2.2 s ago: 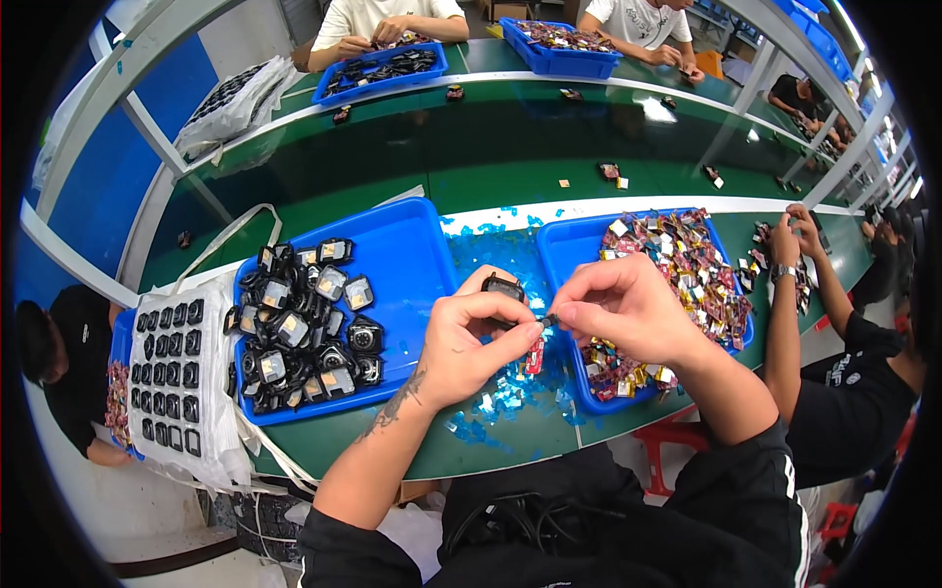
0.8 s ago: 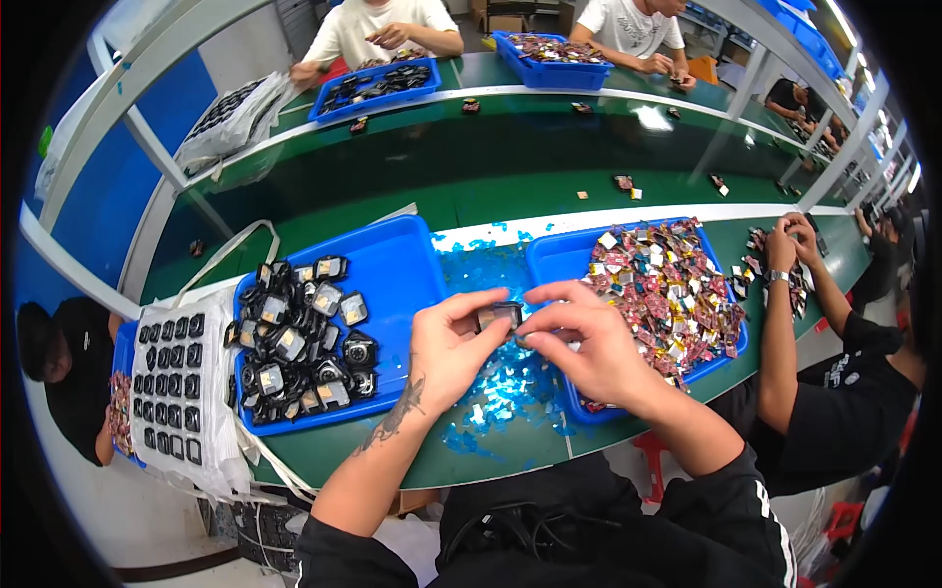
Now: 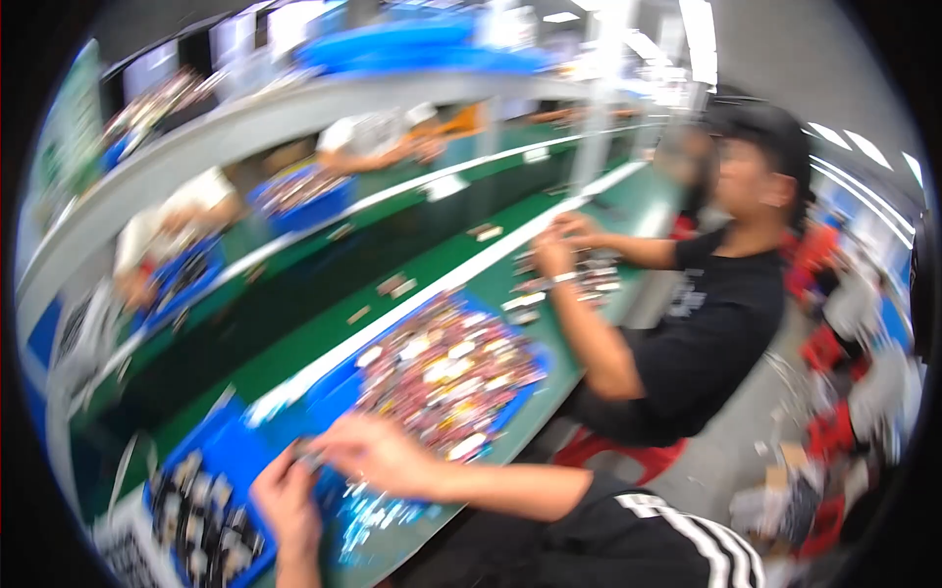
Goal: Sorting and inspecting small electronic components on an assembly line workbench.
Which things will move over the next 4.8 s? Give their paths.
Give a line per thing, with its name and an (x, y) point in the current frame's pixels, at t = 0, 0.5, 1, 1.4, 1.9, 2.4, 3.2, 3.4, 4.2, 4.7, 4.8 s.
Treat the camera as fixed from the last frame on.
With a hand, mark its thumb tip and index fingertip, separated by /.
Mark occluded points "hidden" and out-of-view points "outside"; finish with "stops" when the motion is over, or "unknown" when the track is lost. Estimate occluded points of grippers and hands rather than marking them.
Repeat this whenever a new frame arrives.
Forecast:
black plastic watch case: (306, 451) (293, 448) (294, 451) (301, 455) (308, 460) (298, 460) (283, 455) (286, 452) (323, 472) (315, 477) (317, 480)
red circuit board with battery: (313, 470) (321, 473) (318, 476) hidden hidden hidden (299, 472) (299, 469) (352, 481) (326, 482) (323, 485)
left hand: (305, 458)/(305, 441) (333, 467)/(323, 438) (338, 471)/(327, 445) (333, 475)/(320, 455) (319, 478)/(301, 457) (335, 485)/(318, 458) (318, 473)/(324, 455) (329, 471)/(331, 446) (344, 499)/(338, 484) (361, 488)/(357, 477) (360, 492)/(357, 481)
right hand: (331, 455)/(315, 444) (335, 459)/(334, 450) (336, 458)/(341, 454) (333, 471)/(336, 464) (322, 472)/(325, 469) (335, 473)/(340, 471) (349, 472)/(338, 459) (359, 466)/(340, 459) (363, 495)/(353, 490) (377, 486)/(373, 477) (373, 481)/(374, 474)

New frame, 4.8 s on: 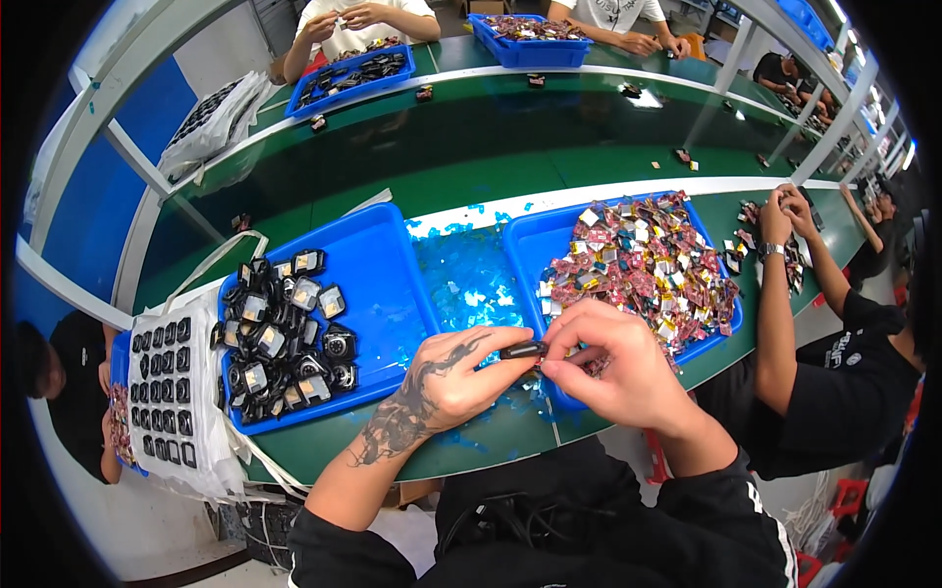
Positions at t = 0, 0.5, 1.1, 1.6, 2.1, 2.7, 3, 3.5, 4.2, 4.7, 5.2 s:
black plastic watch case: (521, 350) (522, 334) (492, 323) (480, 321) (379, 331) (489, 171) (462, 153) stops
red circuit board with battery: (539, 363) (542, 350) (503, 343) (487, 339) (395, 347) (483, 169) (465, 152) stops
black plastic watch case: hidden hidden hidden hidden hidden hidden (402, 264) (444, 285) (487, 299) stops
red circuit board with battery: hidden hidden hidden hidden hidden hidden hidden hidden (543, 302) (520, 339) (521, 316)
left hand: (515, 368)/(527, 356) (533, 363)/(536, 354) (534, 353)/(541, 323) (535, 353)/(540, 313) (521, 346)/(529, 310) (355, 311)/(341, 290) (406, 264)/(402, 234) (449, 276)/(452, 255) (519, 359)/(522, 315) (521, 338)/(521, 322) (513, 328)/(513, 328)
right hand: (551, 366)/(556, 358) (566, 336)/(566, 343) (550, 348)/(564, 310) (548, 336)/(569, 304) (535, 334)/(548, 285) (494, 185)/(508, 168) (544, 217)/(544, 211) (545, 292)/(549, 273) (559, 310)/(557, 298) (520, 318)/(531, 307) (540, 311)/(525, 289)

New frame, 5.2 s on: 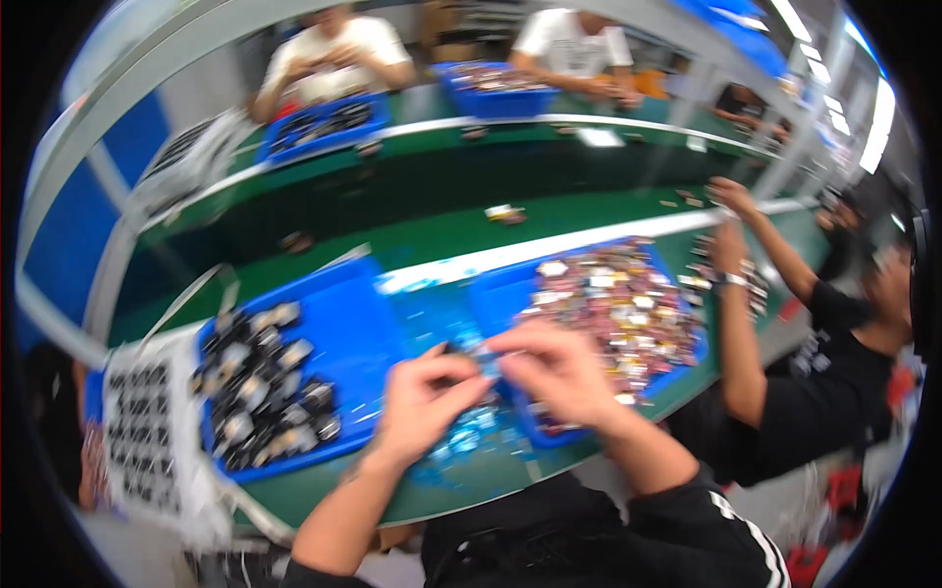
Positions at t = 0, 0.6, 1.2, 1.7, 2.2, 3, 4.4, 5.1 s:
black plastic watch case: (458, 354) (466, 362) (471, 358) (475, 366) (456, 360) (466, 369) (483, 228) (544, 225)
red circuit board with battery: (487, 370) (485, 394) (479, 391) (492, 390) (484, 388) (488, 366) (483, 223) (544, 223)
black plastic watch case: hidden hidden hidden hidden hidden hidden (298, 368) (475, 358)
left hand: (481, 382)/(480, 381) (471, 376)/(460, 321) (478, 383)/(481, 331) (470, 386)/(472, 332) (474, 390)/(488, 360) (482, 388)/(473, 327) (323, 413)/(305, 393) (478, 387)/(488, 369)
right hand: (505, 364)/(489, 345) (490, 369)/(487, 356) (485, 372)/(489, 367) (480, 375)/(500, 357) (505, 381)/(498, 370) (495, 380)/(512, 359) (486, 223)/(500, 207) (488, 384)/(481, 374)

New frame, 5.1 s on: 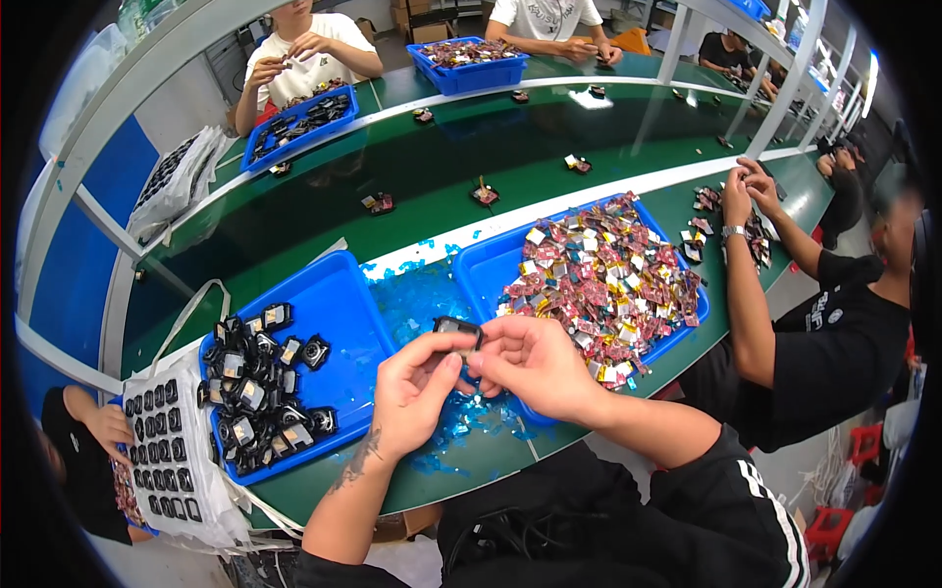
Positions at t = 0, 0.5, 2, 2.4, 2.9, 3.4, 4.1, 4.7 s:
black plastic watch case: (458, 332) (438, 339) (455, 335) (427, 334) (402, 322) (397, 320) (406, 327) (389, 337)
red circuit board with battery: hidden hidden (510, 344) (459, 353) (418, 358) (434, 365) (438, 364) (417, 362)
red circuit board with battery: hidden hidden hidden hidden (458, 363) (495, 354) hidden hidden
left hand: (463, 362)/(472, 342) (447, 342)/(433, 319) (494, 373)/(493, 343) (462, 353)/(461, 345) (400, 332)/(415, 329) (413, 335)/(420, 334) (399, 339)/(403, 327) (401, 347)/(404, 351)
right hand: (472, 358)/(466, 348) (581, 318)/(586, 300) (525, 328)/(532, 324) (471, 365)/(475, 353) (466, 370)/(458, 337) (493, 363)/(478, 339) (451, 387)/(451, 360) (484, 362)/(477, 333)

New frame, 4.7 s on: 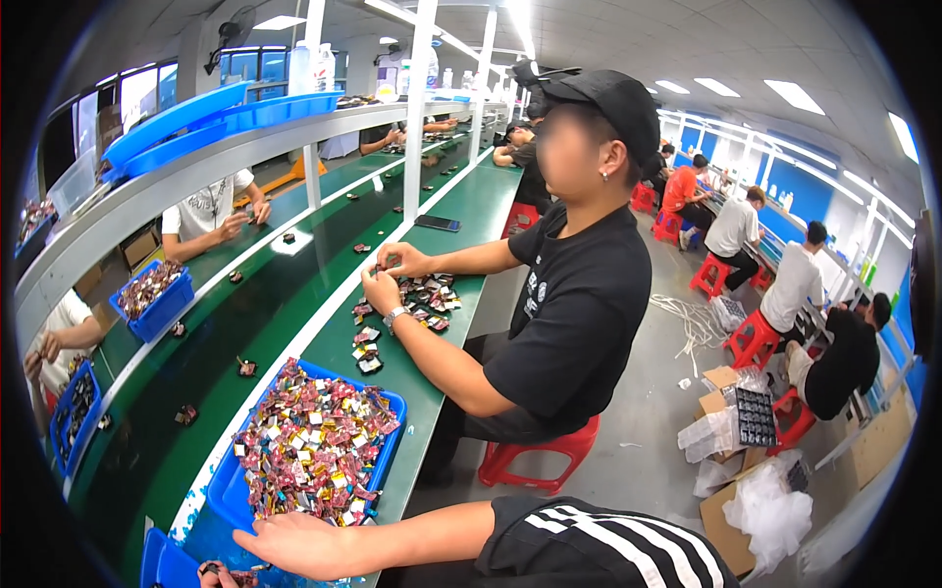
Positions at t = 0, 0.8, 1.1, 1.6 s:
black plastic watch case: (212, 570) hidden hidden (242, 577)
left hand: (223, 573)/(229, 575) (262, 579)/(271, 575) (247, 571)/(255, 555) (239, 575)/(226, 561)
right hand: (274, 555)/(253, 539) (261, 586)/(250, 581) (259, 568)/(257, 562) outside/(266, 585)

